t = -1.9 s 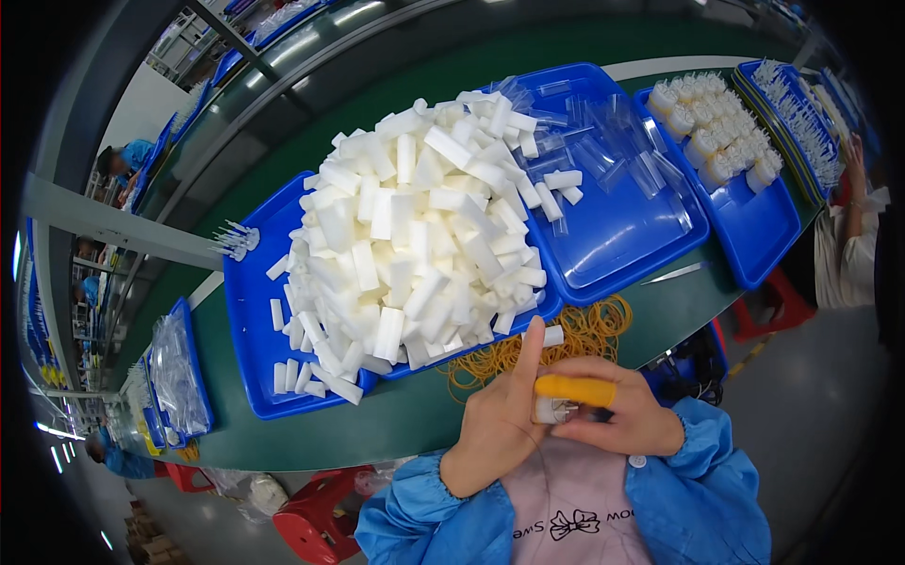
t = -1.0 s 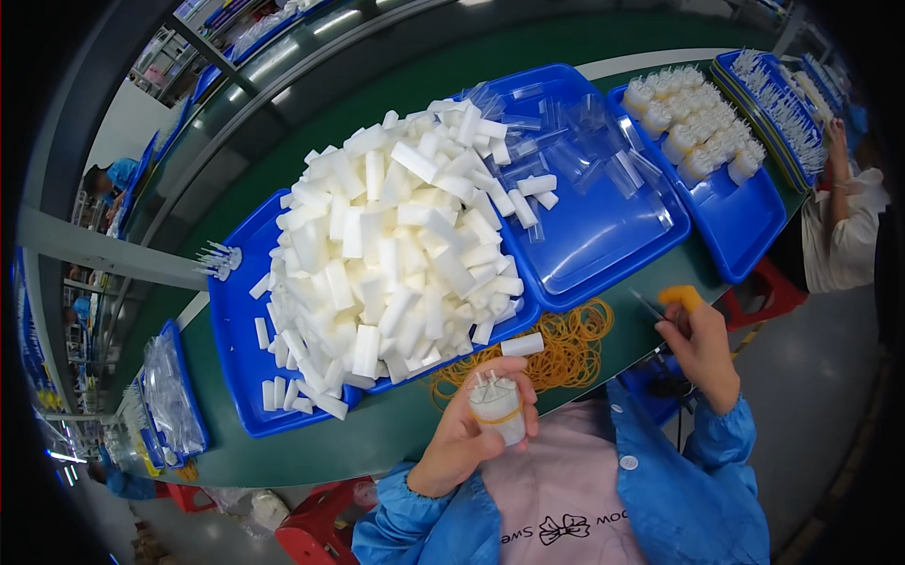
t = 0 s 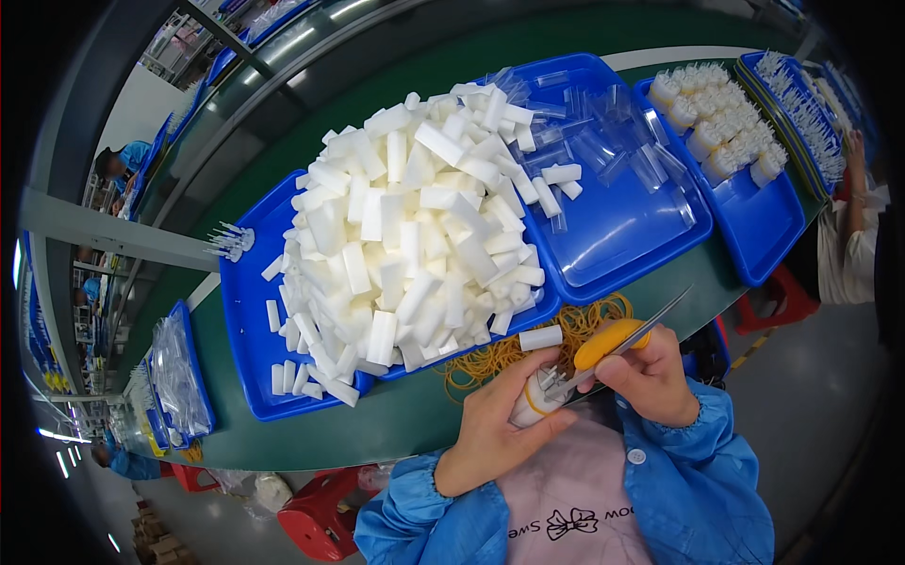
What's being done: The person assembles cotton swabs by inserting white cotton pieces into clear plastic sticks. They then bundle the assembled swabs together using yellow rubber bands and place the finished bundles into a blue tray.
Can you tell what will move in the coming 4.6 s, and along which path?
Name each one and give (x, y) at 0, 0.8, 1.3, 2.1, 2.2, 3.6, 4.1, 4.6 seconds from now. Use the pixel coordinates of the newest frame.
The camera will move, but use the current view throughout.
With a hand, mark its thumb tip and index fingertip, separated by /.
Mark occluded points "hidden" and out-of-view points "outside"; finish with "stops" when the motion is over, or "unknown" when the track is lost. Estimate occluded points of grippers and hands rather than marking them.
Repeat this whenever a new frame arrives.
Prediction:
rubber-banded white bundle: (539, 398) (535, 399) (538, 401) (539, 410) (538, 410) (540, 412) (545, 416) (546, 417)
metal tweezers: (629, 340) (630, 331) (620, 347) (613, 339) (612, 342) (612, 347) (619, 334) (648, 350)
left hand: (569, 417)/(549, 354) (552, 420)/(558, 361) (537, 404)/(554, 370) (517, 392)/(559, 374) (516, 389)/(559, 375) (513, 382)/(564, 387) (515, 378)/(573, 380) (519, 397)/(570, 381)
right hand: (598, 366)/(580, 356) (607, 352)/(592, 345) (590, 375)/(580, 365) (593, 367)/(578, 364) (590, 369)/(577, 365) (586, 371)/(574, 363) (607, 354)/(589, 351) (610, 370)/(604, 361)

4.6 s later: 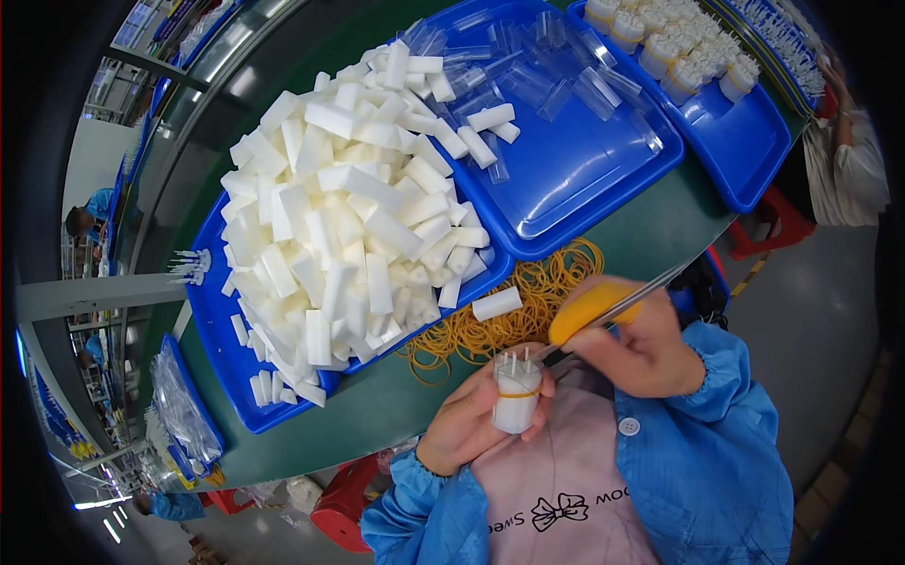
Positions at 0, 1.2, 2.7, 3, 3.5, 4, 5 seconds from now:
rubber-banded white bundle: (516, 394) (567, 353) (587, 345) (585, 347) (585, 347) (589, 364) (723, 87)
metal tweezers: (619, 308) (663, 192) stops
left hand: (479, 378)/(541, 347) (518, 373)/(554, 330) (522, 364)/(556, 320) (518, 361)/(551, 318) (525, 360)/(554, 320) (532, 387)/(567, 336) (203, 349)/(206, 336)
right hand: (575, 337)/(567, 327) (559, 415)/(534, 323) (541, 407)/(524, 326) (539, 414)/(522, 330) (539, 409)/(524, 327) (575, 428)/(533, 303) (732, 100)/(751, 79)

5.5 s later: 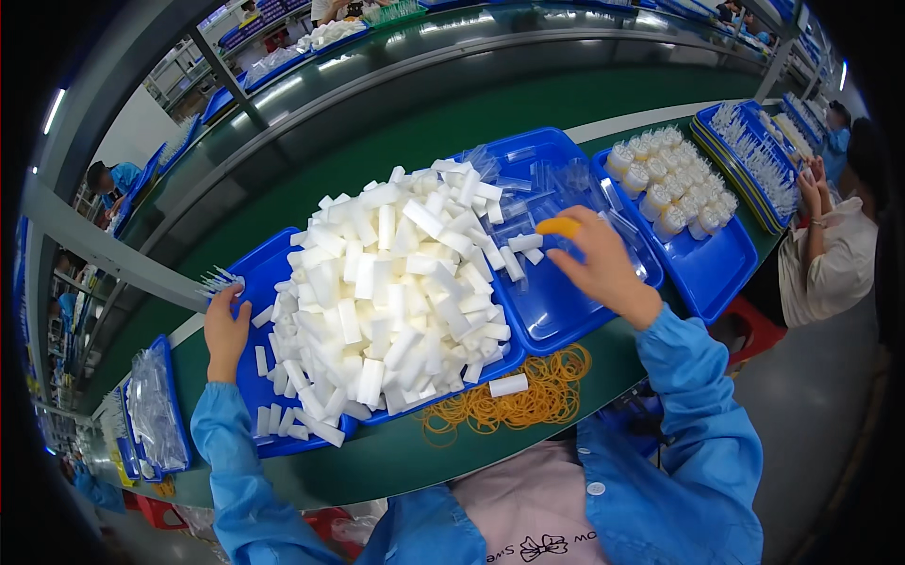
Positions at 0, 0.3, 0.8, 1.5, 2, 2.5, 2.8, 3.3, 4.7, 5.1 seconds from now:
pronged white plastic holder: (219, 288) (224, 284) (211, 279) (348, 484) (508, 452) (514, 444) (511, 449) (516, 449) (539, 416) (538, 420)
white cotton piece: (525, 243) (548, 271) (559, 262) (600, 358) (555, 387) (550, 393) (542, 408) (535, 448) (552, 420) (558, 430)
white cotton piece: (533, 256) (533, 256) (533, 256) (533, 256) (533, 256) (533, 256) (533, 256) (533, 256) (561, 360) (567, 397)
left hand: (244, 305)/(238, 288) (244, 301)/(239, 286) (227, 278)/(220, 277) (357, 509)/(339, 477) (496, 483)/(498, 461) (501, 475)/(502, 453) (501, 481)/(498, 464) (504, 481)/(498, 467) (520, 456)/(539, 442) (519, 471)/(549, 456)
right hand: (560, 255)/(554, 230) (555, 271)/(552, 260) (571, 283)/(567, 257) (609, 351)/(596, 333) (573, 368)/(549, 353) (560, 372)/(550, 363) (558, 389)/(549, 382) (546, 433)/(544, 417) (571, 345)/(551, 327) (573, 376)/(572, 385)

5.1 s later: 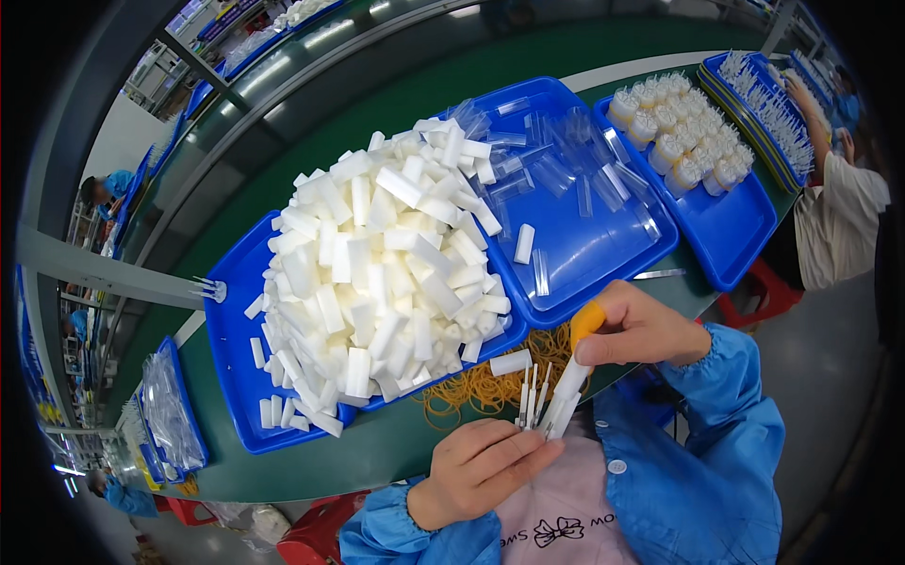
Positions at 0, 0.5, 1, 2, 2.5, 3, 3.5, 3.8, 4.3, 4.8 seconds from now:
pronged white plastic holder: (537, 411) (526, 411) (527, 414) (511, 396) (509, 402) (528, 401) (526, 399) (525, 401) (518, 429) (479, 426)
white cotton piece: (563, 415) (546, 411) (556, 414) (521, 395) (522, 405) (543, 401) (541, 402) (540, 404) (532, 436) (490, 425)
white cotton piece: (573, 379) (532, 400) (542, 402) hidden hidden hidden hidden hidden hidden hidden
white cotton piece: (525, 244) (525, 244) (525, 244) (542, 254) (552, 240) (543, 353) (552, 329) (547, 338) (521, 418) (472, 418)
left hand: (523, 459)/(553, 445) (517, 462)/(542, 452) (517, 451)/(527, 448) (501, 423)/(499, 407) (504, 433)/(503, 424) (519, 442)/(534, 433) (514, 444)/(529, 435) (511, 443)/(529, 434) (505, 455)/(499, 437) (467, 452)/(469, 439)
right hand: (577, 359)/(577, 366) (561, 390)/(539, 356) (559, 387)/(540, 369) (554, 249)/(545, 241) (554, 261)/(546, 239) (555, 337)/(526, 318) (560, 309)/(545, 292) (551, 321)/(535, 307) (544, 414)/(533, 398) (535, 368)/(526, 348)

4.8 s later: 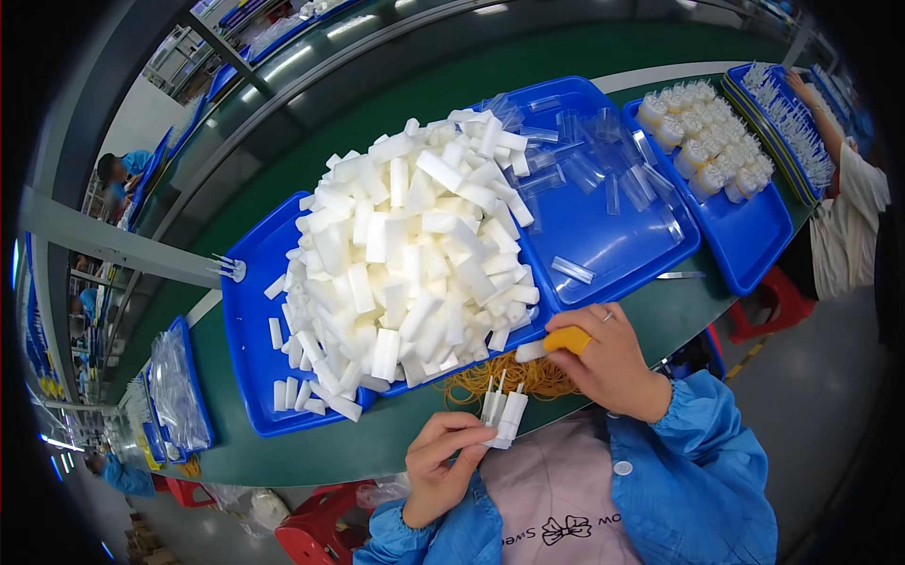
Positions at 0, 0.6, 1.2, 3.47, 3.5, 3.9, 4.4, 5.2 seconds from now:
pronged white plastic holder: (501, 417) (494, 415) (525, 435) (543, 434) (543, 435) (553, 447) (541, 428) (530, 407)
white cotton piece: (512, 417) (505, 415) (537, 439) (560, 440) (560, 440) hidden hidden hidden
white cotton piece: (532, 350) (531, 370) (543, 394) (565, 394) (563, 392) (564, 445) (553, 434) hidden
clear plastic sleeve: (573, 270) (573, 270) (573, 270) (573, 270) (573, 270) (573, 270) (573, 270) (585, 352)
left hand: (486, 443)/(490, 429) (479, 440)/(483, 428) (500, 460)/(512, 447) (514, 466)/(531, 460) (515, 467)/(533, 461) (530, 482)/(540, 479) (539, 464)/(508, 418) (526, 444)/(500, 388)
right hand: (558, 361)/(550, 340) (547, 375)/(542, 356) (561, 386)/(547, 367) (586, 377)/(564, 358) (584, 377)/(563, 358) (575, 438)/(565, 423) (568, 427)/(563, 407) (608, 342)/(596, 313)

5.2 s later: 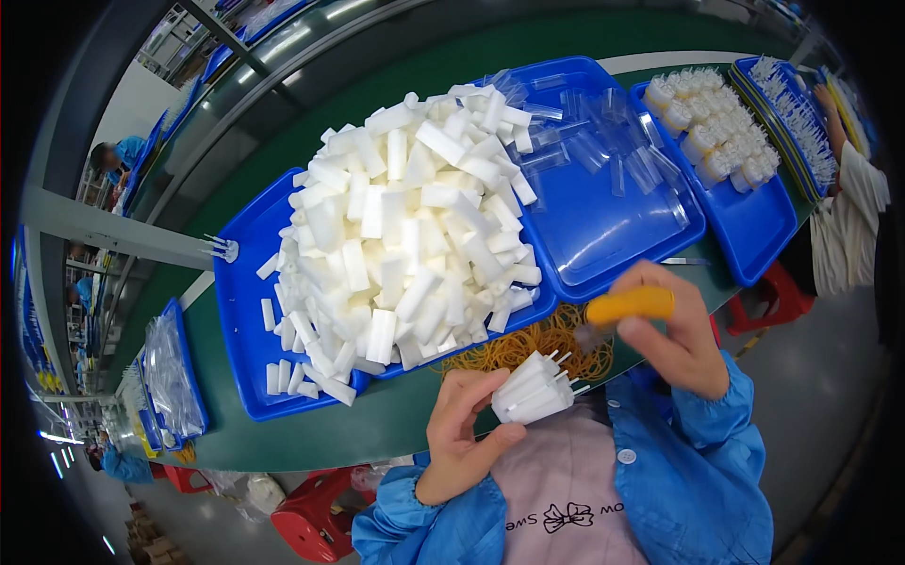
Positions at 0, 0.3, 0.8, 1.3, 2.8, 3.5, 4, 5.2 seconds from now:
pronged white plastic holder: (532, 393) (537, 393) (539, 395) (519, 382) (529, 390) (540, 388) (550, 390) (539, 356)
clear plastic sleeve: (591, 336) (590, 368) (576, 381) (576, 366) (548, 401) (557, 402) (571, 400) hidden
clear plastic sleeve: (618, 177) (618, 177) (618, 177) (618, 177) (618, 177) (632, 305) (609, 350) (593, 338)
left hand: (527, 431)/(501, 372) (540, 439)/(513, 382) (540, 440)/(529, 395) (525, 422)/(487, 372) (511, 426)/(489, 382) (519, 427)/(497, 381) (529, 430)/(508, 378) (528, 402)/(508, 364)
right hand: (616, 327)/(604, 296) (600, 382)/(610, 336) (588, 398)/(602, 353) (596, 369)/(591, 332) (640, 192)/(650, 167) (656, 314)/(648, 262) (625, 362)/(622, 283) (612, 345)/(613, 309)

